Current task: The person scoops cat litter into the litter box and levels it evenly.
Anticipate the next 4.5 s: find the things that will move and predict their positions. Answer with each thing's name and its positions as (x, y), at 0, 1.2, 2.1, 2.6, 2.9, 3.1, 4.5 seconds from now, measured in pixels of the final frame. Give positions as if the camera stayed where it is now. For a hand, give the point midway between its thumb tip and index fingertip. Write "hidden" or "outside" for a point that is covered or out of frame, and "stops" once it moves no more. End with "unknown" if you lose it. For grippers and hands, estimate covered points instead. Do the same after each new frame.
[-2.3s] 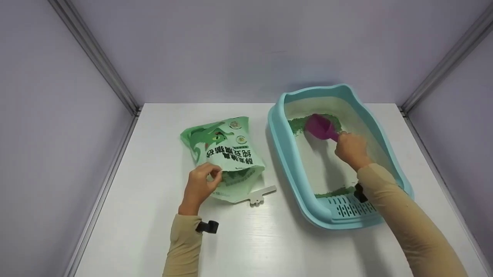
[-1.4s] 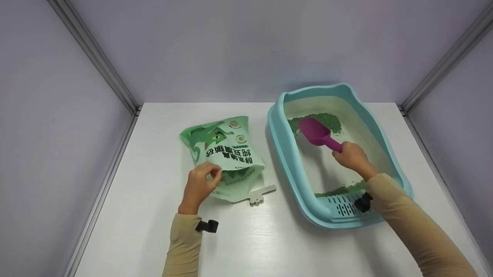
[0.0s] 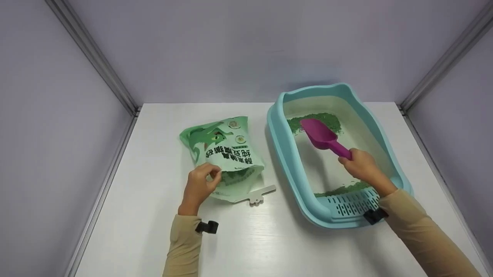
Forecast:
purple plastic scoop: (324, 137) (322, 140) (310, 145) (299, 151) (294, 156) (288, 163) (267, 191)
right hand: (342, 158) (342, 167) (335, 173) (327, 178) (323, 183) (318, 188) (299, 208)

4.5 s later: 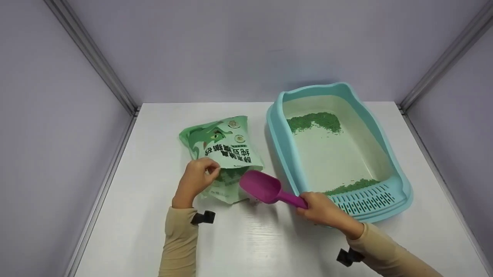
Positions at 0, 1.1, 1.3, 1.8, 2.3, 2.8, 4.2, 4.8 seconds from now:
purple plastic scoop: (267, 190) (256, 184) (258, 185) (256, 188) (252, 184) (247, 179) stops
right hand: (299, 207) (269, 204) (266, 205) (259, 205) (257, 198) (253, 193) (246, 190) (250, 196)

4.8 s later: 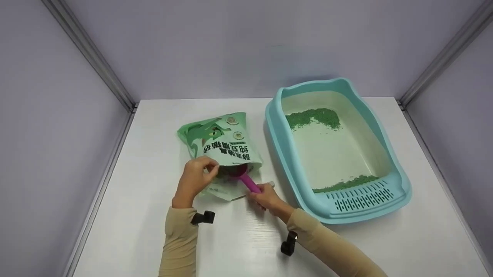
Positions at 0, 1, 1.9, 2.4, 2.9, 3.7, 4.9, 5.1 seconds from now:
purple plastic scoop: (242, 175) (245, 189) (244, 194) (249, 195) (249, 197) (249, 198) (261, 190) (264, 188)
right hand: (249, 193) (263, 216) (273, 217) (278, 218) (281, 222) (281, 221) (295, 215) (299, 215)

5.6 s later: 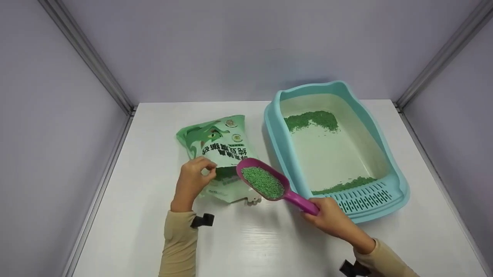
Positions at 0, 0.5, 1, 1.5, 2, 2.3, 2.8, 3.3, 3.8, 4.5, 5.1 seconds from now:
purple plastic scoop: (270, 184) (280, 177) (294, 168) (305, 162) (314, 155) (319, 149) (323, 145) (329, 144) (338, 142) (349, 134) (339, 132)
right hand: (304, 213) (312, 209) (322, 199) (332, 193) (340, 186) (343, 180) (346, 174) (350, 171) (357, 167) (364, 158) (355, 153)

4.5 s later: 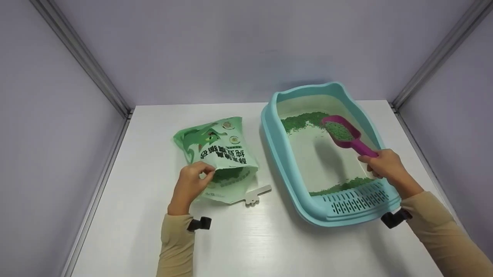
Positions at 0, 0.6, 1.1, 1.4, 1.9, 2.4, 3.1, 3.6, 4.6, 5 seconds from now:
purple plastic scoop: (346, 135) (336, 134) (316, 139) (307, 144) (300, 146) (297, 147) (297, 142) (304, 136) (325, 128) (324, 128)
right hand: (361, 159) (352, 154) (335, 156) (325, 160) (317, 160) (311, 158) (314, 152) (321, 147) (334, 139) (336, 140)

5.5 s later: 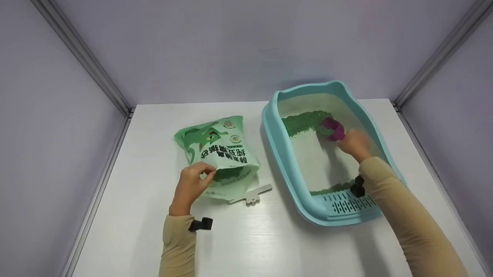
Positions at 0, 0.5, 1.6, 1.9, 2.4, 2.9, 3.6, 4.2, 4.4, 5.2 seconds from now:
purple plastic scoop: (333, 131) (348, 129) (343, 133) (335, 139) (334, 145) (333, 148) (329, 155) (326, 153) (326, 153) (318, 154)
right hand: (342, 142) (352, 140) (356, 150) (351, 155) (352, 162) (351, 166) (350, 174) (350, 176) (350, 175) (344, 179)

